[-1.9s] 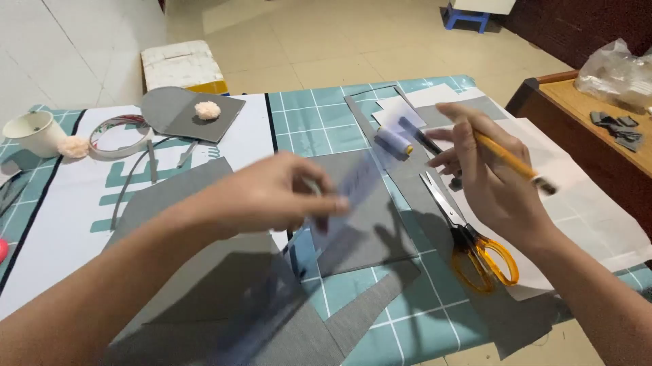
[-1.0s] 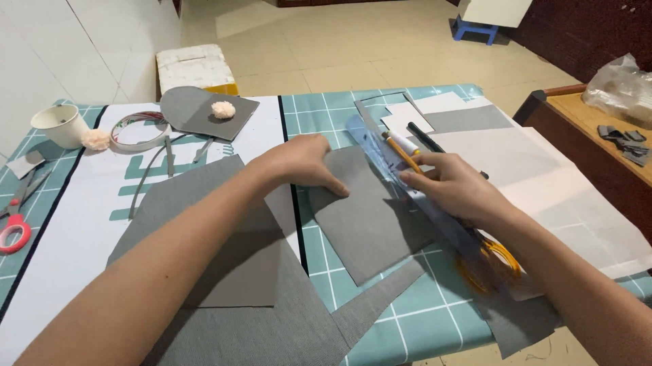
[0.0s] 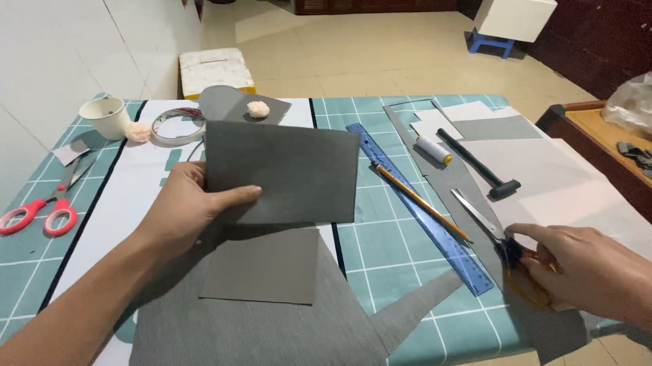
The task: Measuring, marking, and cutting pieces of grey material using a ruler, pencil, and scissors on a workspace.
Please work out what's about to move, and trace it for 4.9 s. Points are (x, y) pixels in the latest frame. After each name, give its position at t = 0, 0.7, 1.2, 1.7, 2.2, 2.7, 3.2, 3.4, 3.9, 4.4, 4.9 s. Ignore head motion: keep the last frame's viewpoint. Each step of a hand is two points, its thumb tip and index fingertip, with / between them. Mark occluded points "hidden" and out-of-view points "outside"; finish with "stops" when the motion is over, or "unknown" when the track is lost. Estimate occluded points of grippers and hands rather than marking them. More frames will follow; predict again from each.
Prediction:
orange-handled scissors: (506, 247) (508, 210) (376, 176) (373, 180) stops
grey fabric rectangle: (282, 175) (274, 162) (248, 119) (259, 133) stops
left hand: (258, 188)/(255, 179) (256, 186)/(253, 167) (233, 160)/(230, 142) (241, 166)/(240, 152) (242, 171)/(242, 156) (243, 171)/(241, 151) stops
right hand: (525, 260)/(511, 231) (524, 238)/(520, 208) (391, 192)/(364, 175) (384, 211)/(364, 183) stops

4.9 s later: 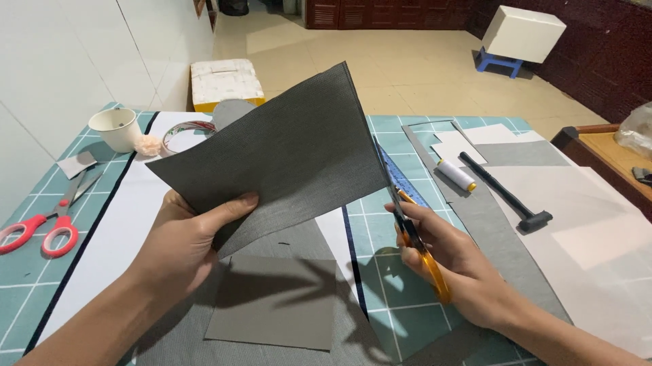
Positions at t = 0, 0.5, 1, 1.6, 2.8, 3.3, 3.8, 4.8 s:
grey fabric rectangle: (278, 158) (276, 156) (275, 156) (285, 169) (296, 183) (298, 188) (296, 188) (302, 189)
left hand: (256, 200)/(253, 173) (254, 199)/(252, 171) (252, 198)/(252, 171) (261, 204)/(261, 185) (271, 211)/(272, 181) (276, 216)/(280, 192) (271, 209)/(275, 188) (271, 207)/(268, 190)
right hand: (408, 248)/(385, 207) (402, 247)/(386, 205) (403, 251)/(391, 206) (409, 246)/(393, 204) (415, 242)/(395, 198) (412, 241)/(400, 194) (410, 243)/(401, 195) (412, 246)/(393, 209)

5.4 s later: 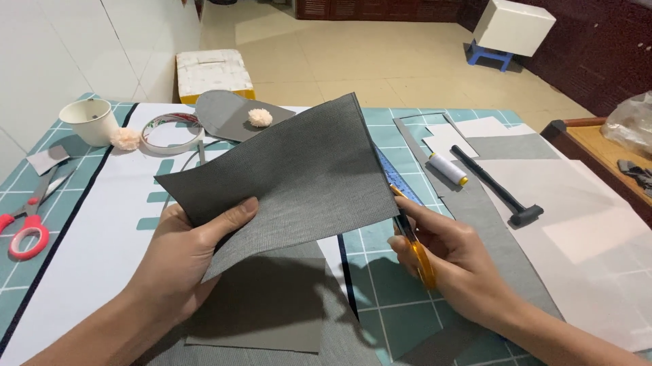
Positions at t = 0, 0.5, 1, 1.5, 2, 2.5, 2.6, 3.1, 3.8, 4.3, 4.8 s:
orange-handled scissors: (404, 225) (410, 227) (422, 242) (418, 245) (425, 241) (427, 258) (426, 258) (421, 259) (385, 262) (381, 279) (375, 280)
grey fabric rectangle: (287, 183) (294, 188) (304, 199) (304, 200) (307, 203) (313, 211) (312, 212) (312, 211) (257, 233) stops
thin grey trimmed strip: hidden hidden (380, 139) (379, 140) (383, 141) (386, 140) (386, 140) (388, 140) (369, 214) (368, 207) (354, 207)
left hand: (256, 202)/(257, 190) (260, 208)/(257, 192) (271, 217)/(272, 203) (269, 215)/(271, 200) (274, 218)/(270, 211) (280, 223)/(274, 215) (279, 222)/(272, 215) (279, 221)/(279, 210) (224, 188)/(167, 120) (370, 239)/(350, 220) (327, 183)/(324, 194)
right hand: (402, 245)/(394, 197) (406, 240)/(385, 192) (408, 236)/(390, 189) (404, 237)/(392, 191) (409, 241)/(393, 193) (407, 230)/(395, 185) (407, 232)/(397, 187) (408, 231)/(397, 187) (398, 277)/(383, 255) (409, 290)/(376, 261) (394, 288)/(374, 250)

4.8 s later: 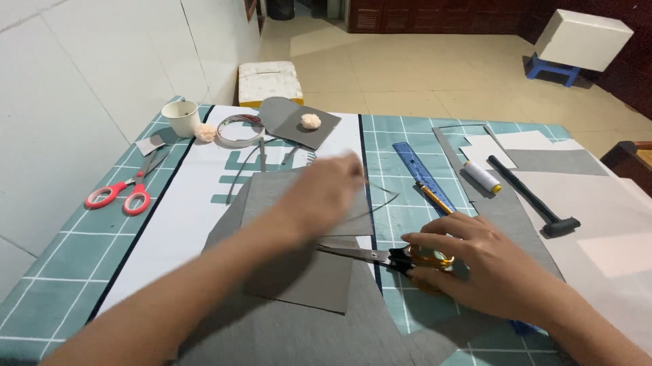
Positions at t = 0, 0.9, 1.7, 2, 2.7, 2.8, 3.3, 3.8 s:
orange-handled scissors: (397, 260) (425, 238) (479, 200) (484, 215) stops
grey fabric rectangle: (280, 198) (280, 198) (292, 211) (284, 214) (296, 180) (296, 179) (290, 148) (313, 227)
small dark grey square piece: (303, 277) (303, 277) (303, 277) (303, 277) (314, 276) (315, 275) (404, 219) (651, 245)
large grey fabric sheet: (290, 325) (290, 325) (290, 325) (290, 325) (304, 329) (304, 329) (415, 304) (632, 280)
thin grey trimmed strip: (385, 198) (169, 177) (192, 168) stops
left hand: (363, 177)/(360, 187) (260, 159)/(265, 168) (279, 203)/(275, 163) (268, 189)/(267, 174) (250, 148)/(235, 148) (251, 148)/(237, 147) (244, 137)/(231, 135) (276, 191)/(288, 168)
right hand: (416, 274)/(401, 240) (421, 260)/(428, 237) (463, 213)/(485, 186) (403, 276)/(383, 231) (338, 290)/(383, 184) (341, 285)/(384, 182) (463, 240)/(460, 184) outside

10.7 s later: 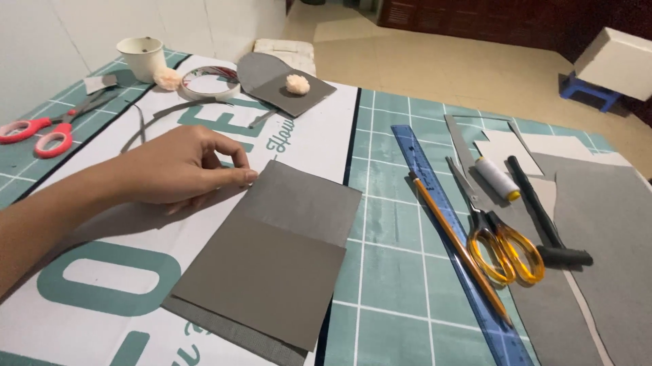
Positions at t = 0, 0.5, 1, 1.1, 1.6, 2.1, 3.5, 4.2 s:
grey fabric rectangle: (295, 219) (295, 219) (295, 219) (295, 219) (297, 235) (299, 242) (294, 244) (300, 162)
small dark grey square piece: (263, 283) (263, 283) (263, 283) (263, 283) (287, 310) (282, 323) (276, 329) (296, 220)
left hand: (250, 176)/(242, 193) (257, 164)/(254, 173) (276, 182)/(303, 153) (277, 179)/(303, 150) (266, 228)/(274, 202) (254, 311)/(250, 271) (227, 307)/(265, 259) (256, 164)/(233, 184)

